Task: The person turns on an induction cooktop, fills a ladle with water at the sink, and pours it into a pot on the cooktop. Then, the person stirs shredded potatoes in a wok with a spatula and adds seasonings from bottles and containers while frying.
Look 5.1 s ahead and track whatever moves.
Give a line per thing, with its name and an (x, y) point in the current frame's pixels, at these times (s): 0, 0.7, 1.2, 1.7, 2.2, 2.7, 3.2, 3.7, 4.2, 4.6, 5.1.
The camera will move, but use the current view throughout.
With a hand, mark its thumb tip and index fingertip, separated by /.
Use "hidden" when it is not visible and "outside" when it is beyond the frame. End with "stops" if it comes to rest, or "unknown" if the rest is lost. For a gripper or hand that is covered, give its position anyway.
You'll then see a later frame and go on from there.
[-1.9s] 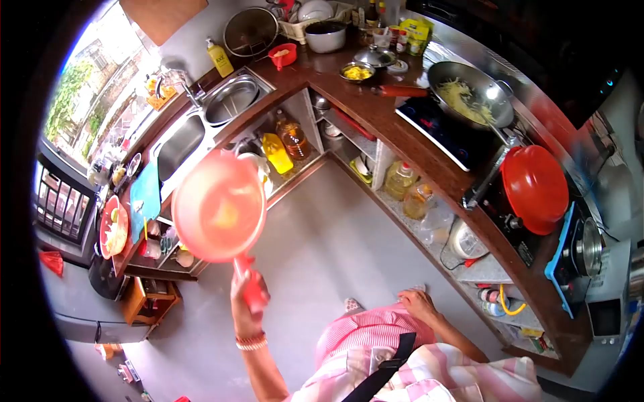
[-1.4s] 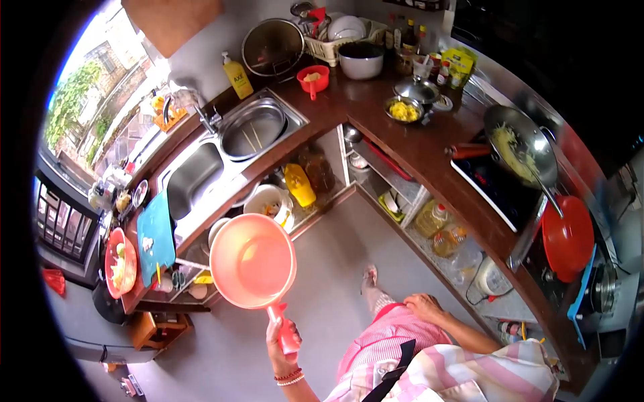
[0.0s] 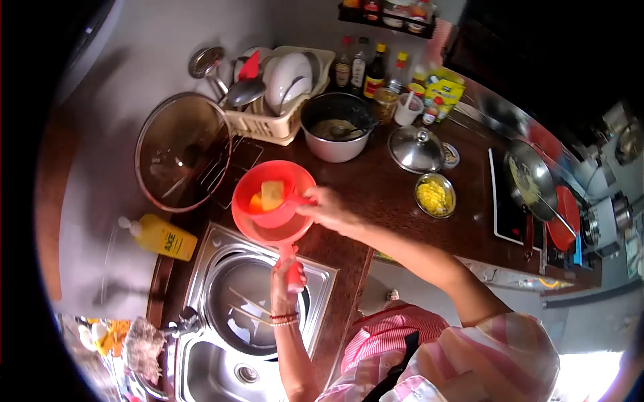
large red plastic water ladle: (274, 223) (265, 196) stops
long metal spatula: (551, 209) (551, 209) (546, 199) (571, 202) (549, 166) (571, 205) (556, 186) (559, 202) (553, 194) (547, 191) (558, 201)
shredded potatoes: (523, 184) (523, 184) (523, 184) (536, 189) (522, 183) (534, 190) (533, 184) (535, 188) (531, 182) (526, 179) (535, 189)
left hand: (291, 257)/(295, 250) (282, 286)/(291, 285) (532, 226)/(524, 225) (540, 233)/(536, 238) stops
right hand: (297, 209)/(303, 204) (540, 214)/(542, 209) (562, 219)/(559, 215) (588, 199)/(587, 197) (573, 174)/(565, 169) (590, 202)/(588, 201) (574, 195)/(574, 197) (582, 208)/(581, 207) (574, 199)/(571, 198) (563, 199)/(561, 196) (578, 204)/(572, 201)

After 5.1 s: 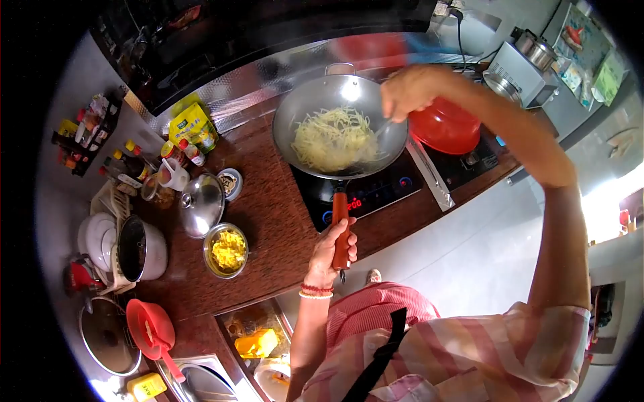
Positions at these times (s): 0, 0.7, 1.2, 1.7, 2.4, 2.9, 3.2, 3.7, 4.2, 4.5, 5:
long metal spatula: (382, 127) (328, 125) (398, 146) (375, 124) (367, 132) (381, 141) (370, 136) (357, 135) stops
shredded potatoes: (335, 140) (339, 137) (350, 147) (339, 138) stops
small glass spice bottle with red label: (192, 153) (192, 153) (192, 153) (192, 153) (192, 153) (192, 153) (192, 153) (192, 153) (192, 153) (192, 153) (180, 174)
small red bottle cap: (184, 144) (184, 144) (184, 144) (184, 144) (184, 144) (184, 144) (184, 144) (184, 144) (184, 144) (184, 144) (171, 159)
left hand: (342, 221)/(354, 221) (345, 221)/(356, 222) (348, 221)/(360, 220) (351, 220)/(362, 220) (345, 220)/(359, 219) (289, 240)/(309, 237) (255, 254)/(274, 254) (236, 258)/(256, 260) (207, 259)/(226, 258) (194, 256)/(211, 254) (185, 223)/(170, 211)
right hand: (401, 121)/(392, 119) (359, 119)/(364, 117) (432, 153)/(424, 153) (405, 137)/(398, 133) (397, 139)/(392, 137) (414, 155)/(409, 148) (405, 160)/(400, 147) (364, 230)/(372, 212) (241, 226)/(240, 215) (178, 151)/(182, 136) (163, 168)/(170, 158)

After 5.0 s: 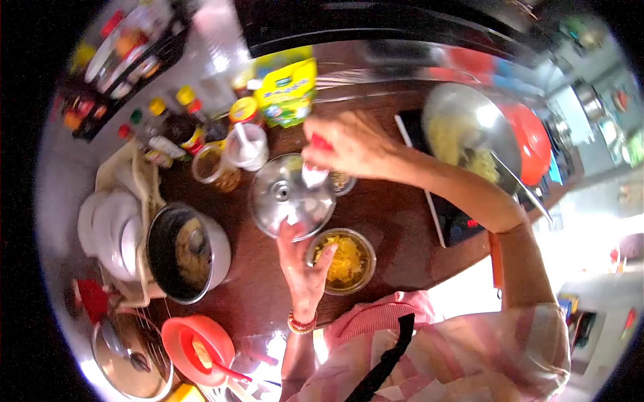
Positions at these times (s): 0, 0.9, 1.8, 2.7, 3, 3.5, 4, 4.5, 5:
small glass spice bottle with red label: (316, 166) (484, 250) (453, 128) (478, 152) (479, 153) (457, 133) (458, 105) (462, 125) (478, 153)
small red bottle cap: (321, 144) (591, 218) (552, 239) (546, 246) (546, 248) (542, 249) (543, 254) (541, 247) (537, 248)
left hand: (335, 245)/(290, 220) (510, 278)/(504, 249) (458, 139)/(460, 123) (482, 165)/(486, 147) (483, 167)/(488, 150) (459, 141)/(463, 125) (460, 107)/(460, 95) (462, 135)/(467, 117) (480, 169)/(482, 146)
right hand: (307, 155)/(319, 142) (588, 225)/(587, 217) (553, 239)/(551, 233) (546, 247)/(543, 241) (545, 249)/(543, 243) (541, 249)/(538, 244) (544, 253)/(541, 248) (541, 247)/(538, 242) (535, 250)/(534, 241)

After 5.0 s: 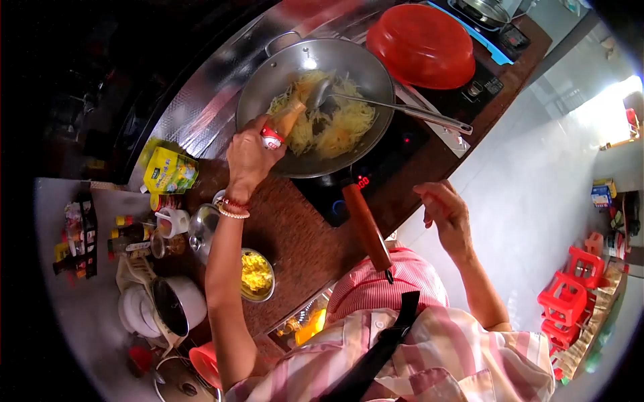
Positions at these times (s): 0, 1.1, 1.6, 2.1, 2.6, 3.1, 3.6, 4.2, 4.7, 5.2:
small glass spice bottle with red label: (280, 128) (212, 288) (192, 275) (178, 195) (178, 191) stops
small red bottle cap: (429, 196) (190, 272) (166, 264) (167, 188) stops
white plastic spoon: (168, 219) (168, 219) (168, 219) (168, 219) (168, 219) (167, 222) (173, 220) (165, 206) (333, 105) (173, 196)
left hand: (283, 147)/(271, 123) (200, 320)/(212, 295) (185, 294)/(193, 273) (177, 272)/(172, 269) (196, 276)/(198, 273) (199, 280)/(200, 278) (194, 280)/(196, 278) (196, 284)/(196, 281) (206, 286)/(208, 282) (207, 292)/(210, 287)
right hand: (425, 201)/(418, 189) (171, 304)/(156, 290) (168, 279)/(165, 270) (167, 200)/(165, 189) (153, 218)/(152, 215) (156, 215)/(153, 216) (165, 217)/(166, 217) (159, 194)/(162, 195) (342, 100)/(346, 100) (165, 189)/(171, 185)

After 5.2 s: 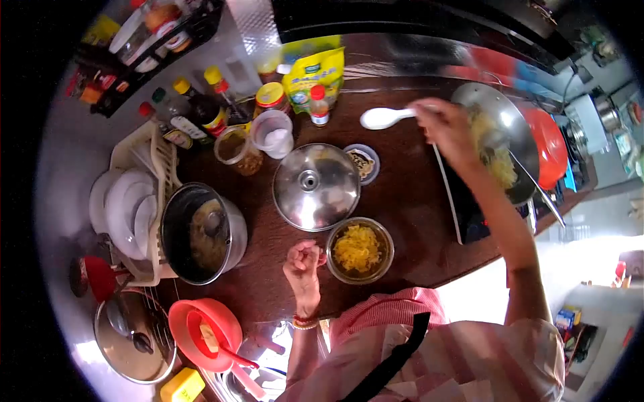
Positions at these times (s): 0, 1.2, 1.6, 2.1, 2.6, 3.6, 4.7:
white plastic spoon: (385, 118) (277, 130) (271, 135) (293, 120) (503, 137) (274, 132) (274, 132)
left hand: (312, 250)/(312, 244) (312, 236)/(311, 234) (307, 245)/(305, 241) (312, 252)/(302, 238) (315, 238)/(313, 232) (298, 209)/(282, 197) (308, 233)/(303, 226)
right hand: (415, 107)/(411, 108) (284, 116)/(285, 117) (278, 118)/(279, 120) (316, 101)/(317, 101) (515, 151)/(513, 147) (292, 112)/(290, 98) (205, 101)/(204, 94)

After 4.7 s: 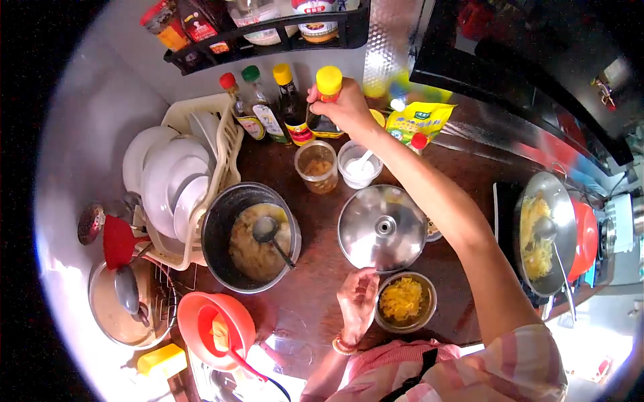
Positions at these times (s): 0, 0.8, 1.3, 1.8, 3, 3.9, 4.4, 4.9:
large soy sauce bottle with yellow top and red neck: (326, 113) (522, 330) (585, 340) (582, 320) (590, 321) (569, 309) (568, 307) (572, 304)
left hand: (376, 280)/(373, 271) (527, 366)/(559, 325) (603, 327)/(625, 303) (613, 310)/(626, 296) (621, 294)/(619, 286) (586, 244)/(563, 242) (572, 247)/(544, 250) (579, 257)/(558, 261)
right hand: (313, 107)/(313, 99) (502, 332)/(511, 316) (590, 328)/(594, 312) (585, 307)/(589, 296) (592, 311)/(593, 300) (570, 291)/(572, 285) (568, 291)/(571, 286) (573, 288)/(578, 278)

